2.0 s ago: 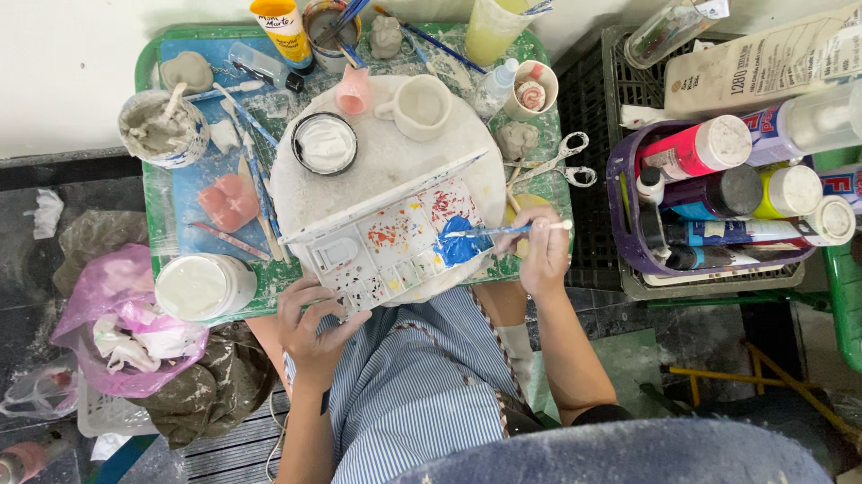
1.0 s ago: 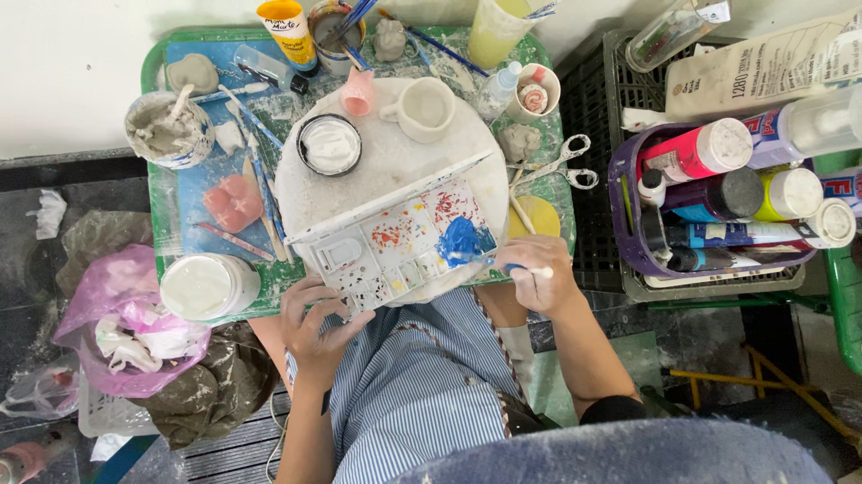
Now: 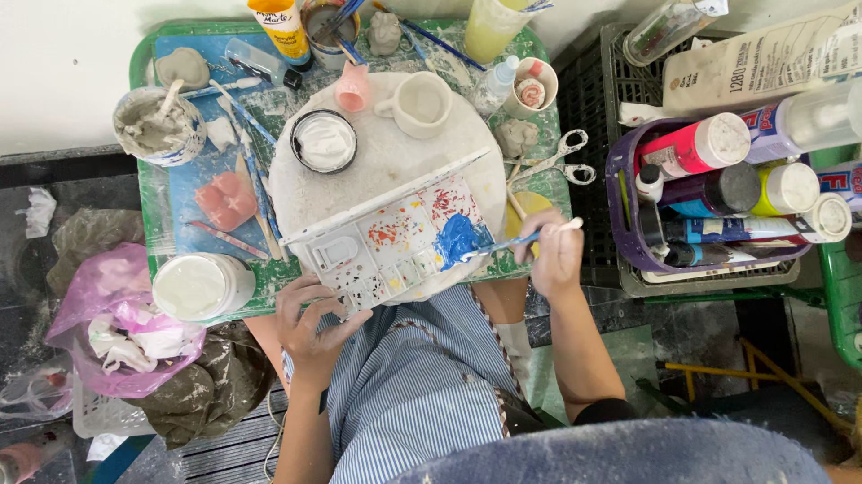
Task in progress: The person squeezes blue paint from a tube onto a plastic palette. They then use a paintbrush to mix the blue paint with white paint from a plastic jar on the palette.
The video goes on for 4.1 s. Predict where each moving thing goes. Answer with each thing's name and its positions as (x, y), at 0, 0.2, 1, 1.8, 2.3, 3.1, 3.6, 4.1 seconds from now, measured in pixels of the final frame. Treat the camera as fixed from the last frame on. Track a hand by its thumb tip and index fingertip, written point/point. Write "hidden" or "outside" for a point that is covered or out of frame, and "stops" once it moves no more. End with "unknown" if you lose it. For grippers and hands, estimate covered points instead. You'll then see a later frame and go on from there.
blue-handled paintbrush: (519, 241) (515, 232) (543, 223) (508, 237) (498, 233) (511, 239) (526, 221) (533, 245)
right hand: (554, 218)/(530, 227) (548, 211)/(525, 223) (583, 211)/(556, 215) (548, 212)/(523, 226) (531, 239)/(526, 233) (533, 231)/(521, 234) (544, 220)/(533, 220) (555, 244)/(542, 239)

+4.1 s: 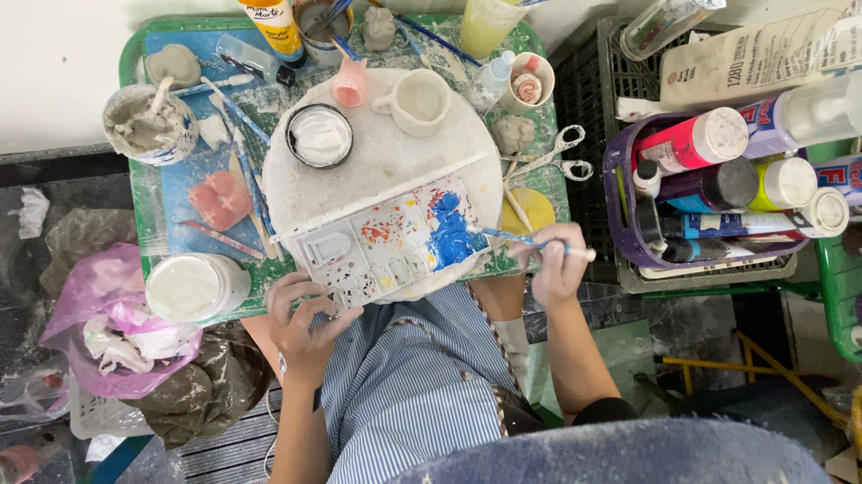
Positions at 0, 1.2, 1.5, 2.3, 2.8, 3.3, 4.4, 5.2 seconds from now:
blue-handled paintbrush: (531, 242) (522, 222) (525, 235) (518, 258) (528, 226) (539, 241) (533, 215) (520, 225)
left hand: (363, 309)/(326, 309) (360, 307)/(324, 308) (361, 308)/(325, 308) (326, 251)/(309, 234) (327, 253)/(308, 234) (332, 255)/(308, 235) (334, 252)/(304, 229) (332, 252)/(304, 228)
right hand: (553, 241)/(540, 237) (548, 217)/(534, 217) (535, 233)/(525, 231) (540, 252)/(525, 255) (561, 212)/(541, 220) (565, 236)/(550, 235) (560, 206)/(551, 213) (526, 227)/(538, 222)

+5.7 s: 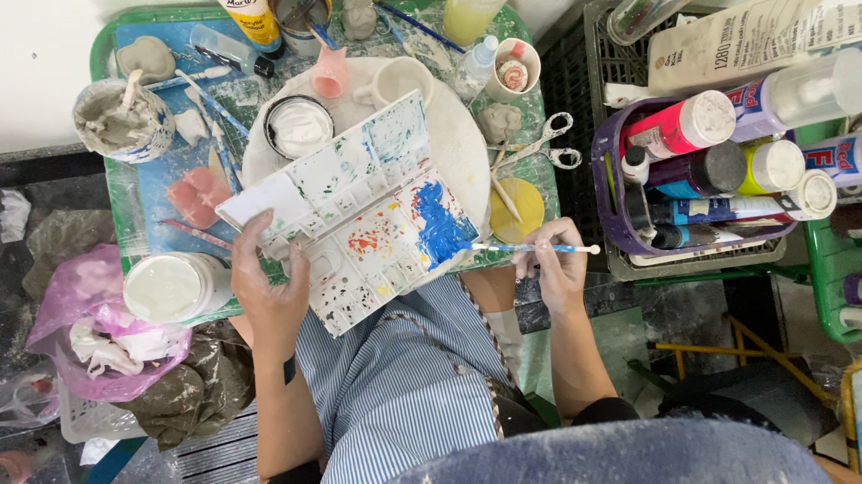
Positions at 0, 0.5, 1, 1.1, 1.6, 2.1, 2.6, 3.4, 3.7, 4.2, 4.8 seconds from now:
blue-handled paintbrush: (528, 247) (525, 252) (506, 249) (505, 250) (514, 246) (490, 258) (483, 238) (473, 253) (467, 253) (469, 234) (472, 247)
white folding plastic palette: (353, 216) (341, 219) (339, 219) (339, 220) (338, 220) (339, 222) stops
left hand: (295, 247)/(267, 217) (277, 258)/(251, 231) (275, 259)/(248, 233) (275, 259)/(247, 233) (274, 259)/(247, 233) (275, 259)/(251, 232) (274, 262)/(250, 237) (274, 258)/(254, 232) (274, 256)/(257, 228) (272, 257)/(252, 230) (276, 266)/(254, 238)
right hand: (543, 238)/(541, 242) (539, 240)/(534, 243) (516, 241)/(512, 243) (515, 241)/(512, 242) (519, 245)/(518, 239) (481, 259)/(483, 251) (497, 221)/(491, 230) (468, 259)/(466, 249) (461, 258)/(459, 249) (473, 221)/(472, 231) (458, 242)/(469, 239)

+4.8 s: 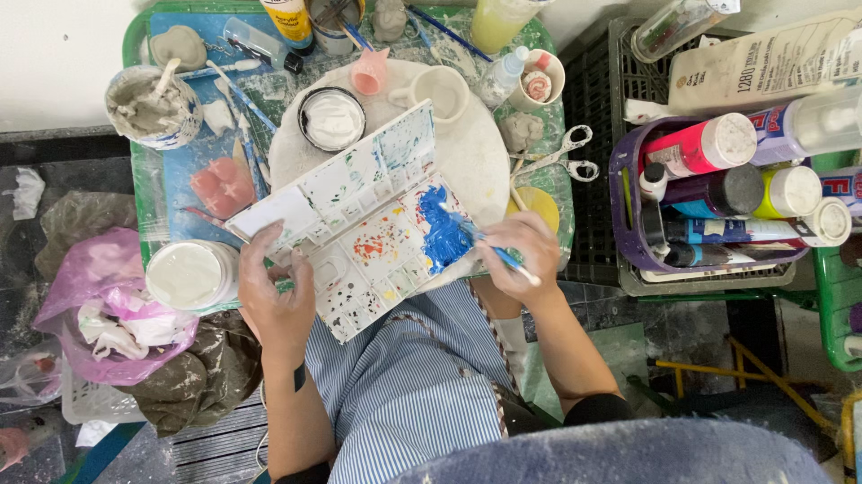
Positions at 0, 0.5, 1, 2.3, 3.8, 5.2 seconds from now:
blue-handled paintbrush: (493, 247) (496, 237) (493, 224) (496, 224) (508, 240) (509, 242)
right hand: (479, 242)/(491, 239) (489, 233)/(494, 231) (489, 224)/(492, 224) (495, 216)/(500, 219) (510, 241)/(507, 236) (497, 233)/(495, 229)

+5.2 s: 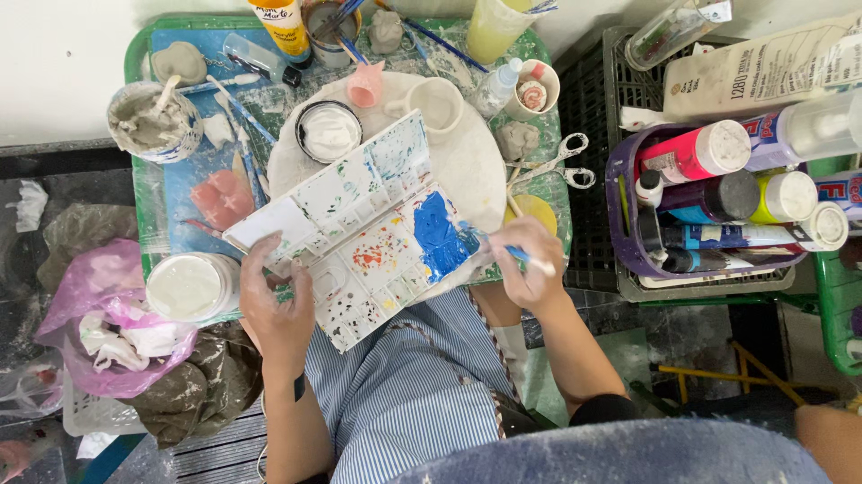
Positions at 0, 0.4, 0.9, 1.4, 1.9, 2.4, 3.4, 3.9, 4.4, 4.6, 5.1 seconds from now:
blue-handled paintbrush: (505, 249) (500, 265) (471, 270) (505, 231) (502, 245) (517, 241) (512, 229) (512, 245) (519, 235) (516, 235) (513, 244)
right hand: (493, 240)/(491, 236) (500, 263)/(497, 263) (461, 279)/(468, 272) (505, 226)/(500, 233) (508, 236)/(500, 240) (524, 236)/(516, 241) (518, 208)/(513, 223) (521, 238)/(511, 243) (531, 224)/(522, 232) (532, 220)/(521, 231) (509, 239)/(503, 236)

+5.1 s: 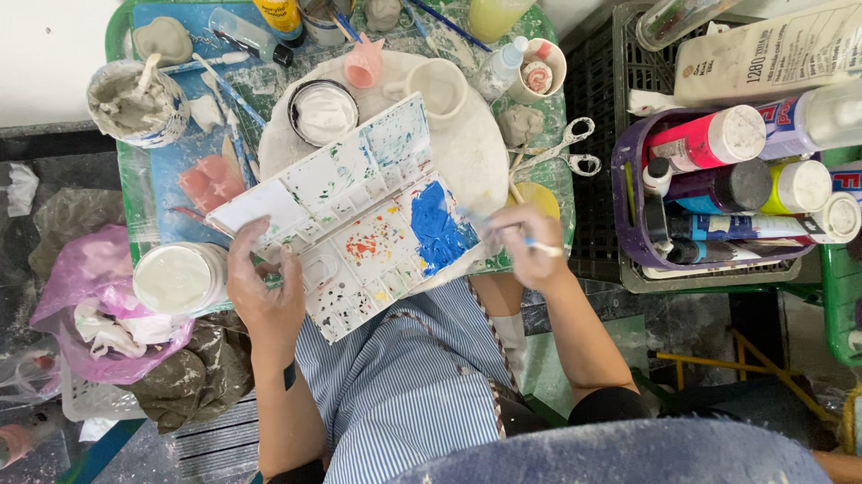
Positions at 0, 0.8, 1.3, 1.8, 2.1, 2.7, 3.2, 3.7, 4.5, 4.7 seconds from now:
blue-handled paintbrush: (510, 233) (517, 219) (503, 218) (498, 223) (491, 222) (502, 245) (490, 234) (514, 210) (515, 239) (504, 259)
right hand: (507, 227)/(500, 224) (517, 212)/(509, 220) (504, 205)/(499, 222) (497, 209)/(491, 222) (499, 211)/(492, 216) (497, 242)/(494, 242) (487, 220)/(489, 234) (514, 204)/(511, 208) (518, 236)/(511, 232) (505, 258)/(497, 254)

